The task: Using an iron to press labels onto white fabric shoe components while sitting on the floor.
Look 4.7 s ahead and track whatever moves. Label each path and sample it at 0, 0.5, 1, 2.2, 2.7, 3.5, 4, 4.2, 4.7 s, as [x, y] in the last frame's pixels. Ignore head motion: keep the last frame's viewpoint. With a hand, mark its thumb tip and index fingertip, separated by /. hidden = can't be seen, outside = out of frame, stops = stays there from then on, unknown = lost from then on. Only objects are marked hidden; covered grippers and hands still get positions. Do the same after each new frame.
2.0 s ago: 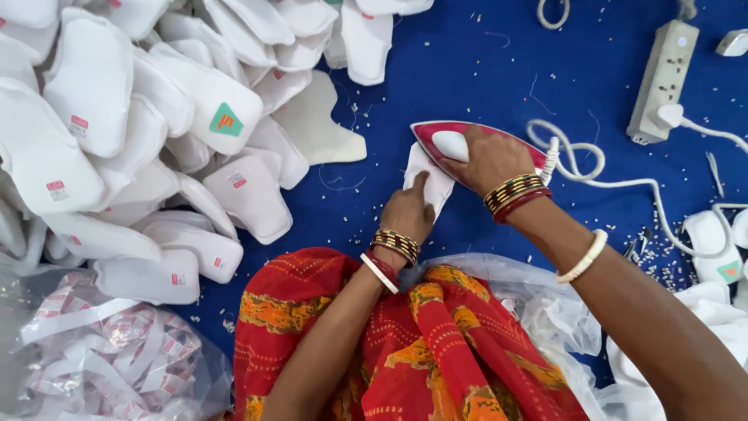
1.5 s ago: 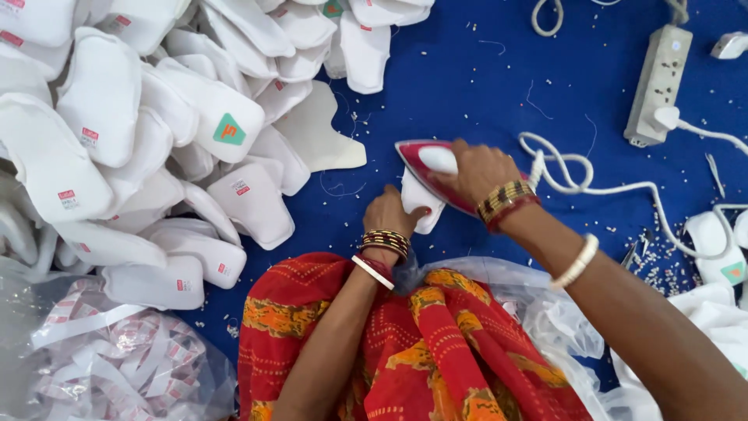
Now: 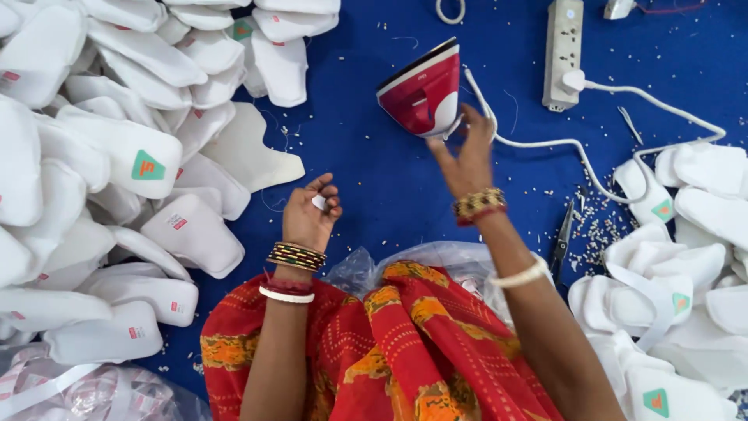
red and white iron: [423, 94] [423, 94] [423, 94] [423, 94] [423, 94] [423, 94] [423, 94] [415, 107] [376, 167]
white fabric shoe tongue: hidden [606, 315] [396, 215] [355, 195] [355, 196] [363, 192] [361, 195] [359, 197] [354, 198]
small red and white label: [319, 202] [323, 198] hidden hidden hidden [360, 186] [359, 186] [358, 188] hidden
white ribbon strip: [652, 298] [652, 298] [652, 298] [652, 298] [652, 298] [473, 236] hidden hidden hidden
left hand: [309, 188]/[325, 177] [322, 201]/[331, 178] [291, 192]/[315, 171] [364, 229]/[357, 198] [363, 233]/[352, 189] stops
right hand: [441, 140]/[463, 115] [616, 307]/[614, 284] [414, 195]/[414, 174] [370, 184]/[362, 179] [359, 177]/[353, 179] [513, 232]/[513, 220] [460, 160]/[484, 119] [412, 134]/[436, 115] [349, 180]/[379, 163]

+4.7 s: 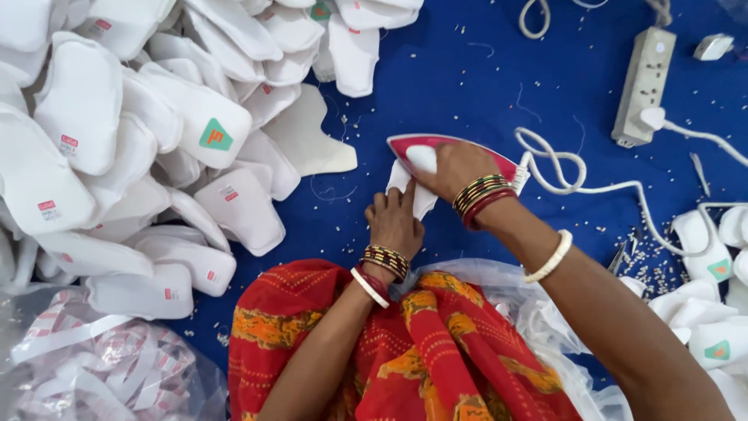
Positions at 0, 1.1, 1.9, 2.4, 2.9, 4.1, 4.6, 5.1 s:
red and white iron: [444, 161] [449, 195] [531, 104] [516, 114] stops
white fabric shoe tongue: hidden hidden hidden hidden hidden [453, 216] [433, 193] [433, 193]
left hand: [414, 227]/[409, 181] [415, 219]/[380, 197] [427, 204]/[432, 192] [502, 297]/[509, 287] [510, 300]/[513, 291] [388, 192]/[407, 188] [410, 195]/[420, 187] [426, 200]/[426, 205]
right hand: [414, 170]/[445, 159] [426, 204]/[456, 197] [521, 124]/[539, 115] [607, 242]/[629, 230] outside [477, 208]/[480, 187] [429, 192]/[432, 185] [447, 202]/[438, 197]

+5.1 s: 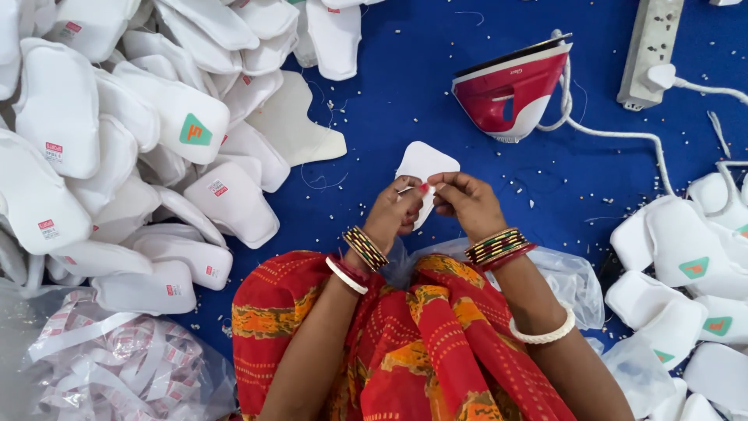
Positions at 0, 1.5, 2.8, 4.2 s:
red and white iron: [511, 91] [511, 91] [452, 163] [490, 89]
white fabric shoe tongue: [425, 175] [421, 174] [413, 193] hidden
small red and white label: [424, 187] [424, 161] hidden hidden
left hand: [418, 185]/[419, 191] [412, 195]/[420, 161] [414, 193]/[384, 190] [321, 166]/[330, 165]
right hand: [440, 186]/[432, 180] [465, 160]/[485, 150] [418, 168]/[451, 150] [482, 114]/[502, 98]

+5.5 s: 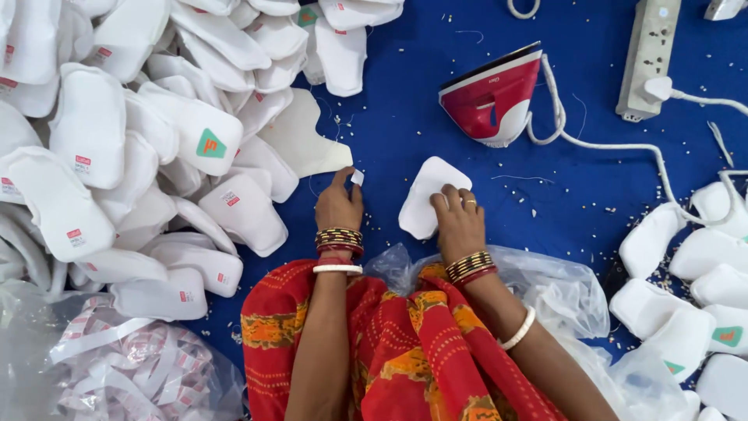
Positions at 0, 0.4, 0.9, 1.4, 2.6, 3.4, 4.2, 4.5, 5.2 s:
red and white iron: [491, 99] [491, 99] [491, 99] [491, 99] [483, 151] [461, 183] [442, 142] [459, 77] [477, 112]
white fabric shoe tongue: [431, 195] [438, 190] [448, 190] [435, 193] [442, 193] [428, 208] [434, 200] hidden hidden
small red and white label: [356, 178] [358, 171] [374, 158] [445, 183] [443, 185] hidden [439, 182] hidden hidden
left hand: [356, 182]/[351, 169] [354, 179]/[350, 171] [378, 200]/[365, 196] [447, 212]/[432, 193] [449, 217]/[443, 184] [435, 218]/[401, 199] [428, 212]/[403, 214] [220, 160]/[230, 146] [381, 198]/[405, 179]
right hand: [447, 211]/[437, 200] [412, 201]/[403, 192] [382, 165]/[376, 163] [450, 180]/[448, 176] [456, 148]/[497, 131] [430, 185]/[463, 167] [419, 145]/[452, 131] [458, 102]/[480, 102] [655, 251]/[637, 221]

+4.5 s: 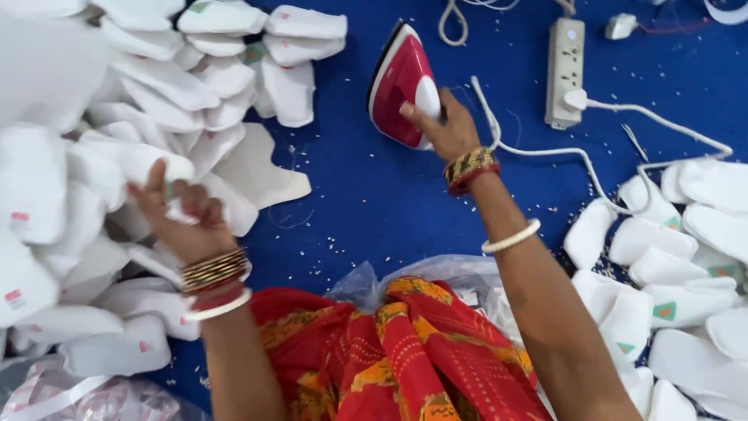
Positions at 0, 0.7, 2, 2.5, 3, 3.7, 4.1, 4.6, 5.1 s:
red and white iron: [403, 88] [424, 119] [424, 119] [424, 119] [424, 119] [415, 158] [408, 163] [401, 185] [416, 198]
white fabric shoe tongue: hidden [594, 236] [376, 208] [376, 208] [375, 202] [382, 201] [376, 206] [375, 217] [374, 211]
small red and white label: hidden hidden [366, 213] [384, 193] [384, 190] [386, 189] hidden hidden hidden
left hand: [169, 184]/[179, 168] [340, 208]/[362, 188] [362, 213]/[363, 178] [367, 213]/[377, 205] [378, 223]/[381, 187] [379, 226]/[382, 190] [376, 217]/[377, 194] [379, 220]/[349, 214] [381, 219]/[353, 221]
right hand: [404, 111]/[427, 110] [598, 235]/[580, 209] [378, 208]/[381, 199] [388, 191]/[389, 189] [387, 184]/[396, 182] [393, 159]/[429, 144] [371, 175]/[406, 160] [370, 191]/[403, 182] [386, 209]/[415, 191]

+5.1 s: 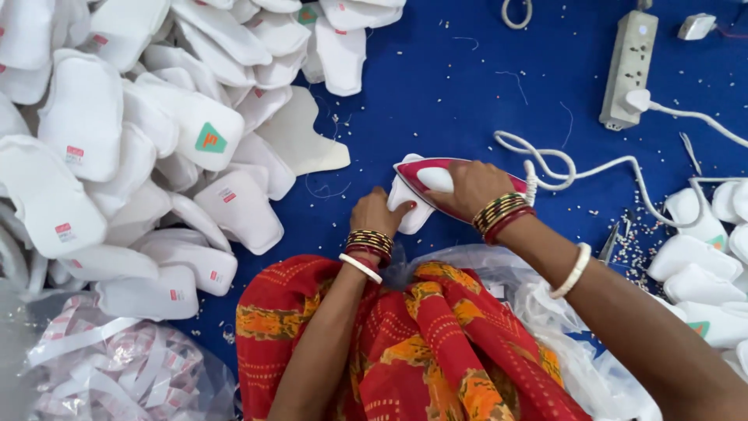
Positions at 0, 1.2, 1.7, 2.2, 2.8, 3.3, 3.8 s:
red and white iron: [456, 187] [485, 110] [485, 110] [485, 110] [485, 110] [485, 110] [479, 106]
small red and white label: hidden hidden hidden [394, 189] [418, 182] stops
left hand: [414, 204]/[385, 203] [368, 185]/[384, 175] [385, 187]/[403, 168] [393, 188]/[395, 159] [414, 208]/[410, 202] [414, 210]/[415, 176] [414, 212]/[413, 180]
right hand: [424, 194]/[454, 180] [646, 224]/[648, 229] unknown

